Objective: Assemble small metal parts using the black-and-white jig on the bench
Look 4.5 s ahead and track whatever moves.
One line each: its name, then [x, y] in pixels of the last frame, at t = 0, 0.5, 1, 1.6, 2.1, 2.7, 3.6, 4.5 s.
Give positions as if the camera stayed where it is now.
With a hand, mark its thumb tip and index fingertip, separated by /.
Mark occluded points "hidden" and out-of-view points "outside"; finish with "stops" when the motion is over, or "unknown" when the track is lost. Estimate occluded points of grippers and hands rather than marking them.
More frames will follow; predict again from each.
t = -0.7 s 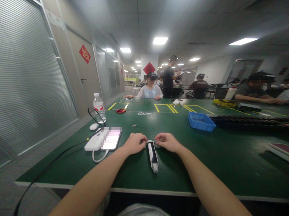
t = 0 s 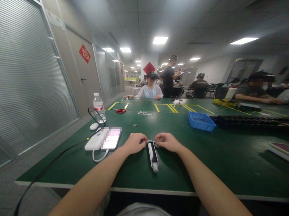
left hand: [144, 142]/[147, 143] [143, 138]/[145, 138] [138, 138]/[141, 136] [141, 139]/[143, 139] [142, 141]/[144, 140] [144, 143]/[144, 143] stops
right hand: [157, 144]/[155, 141] [155, 141]/[154, 141] [153, 142]/[152, 142] [151, 143]/[153, 142] stops

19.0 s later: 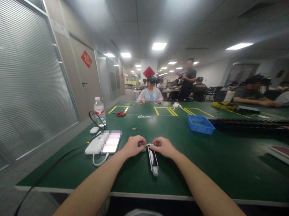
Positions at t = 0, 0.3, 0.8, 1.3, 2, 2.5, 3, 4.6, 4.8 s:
black-and-white jig with metal brackets: [153, 159] [153, 159] [153, 159] [153, 159] [154, 159] [159, 155] [159, 154] [169, 148] [181, 146]
left hand: [143, 147]/[145, 146] [143, 147]/[145, 146] [144, 147]/[145, 146] [144, 147]/[145, 146] [143, 147]/[146, 146] [147, 148]/[148, 146] [147, 149]/[147, 146] [147, 148]/[149, 139] [147, 149]/[149, 141]
right hand: [150, 147]/[153, 145] [150, 147]/[153, 145] [151, 146]/[153, 144] [151, 147]/[154, 142] [147, 152]/[155, 136] [152, 148]/[155, 136] [153, 148]/[155, 136] [163, 142]/[164, 134] [175, 140]/[176, 132]

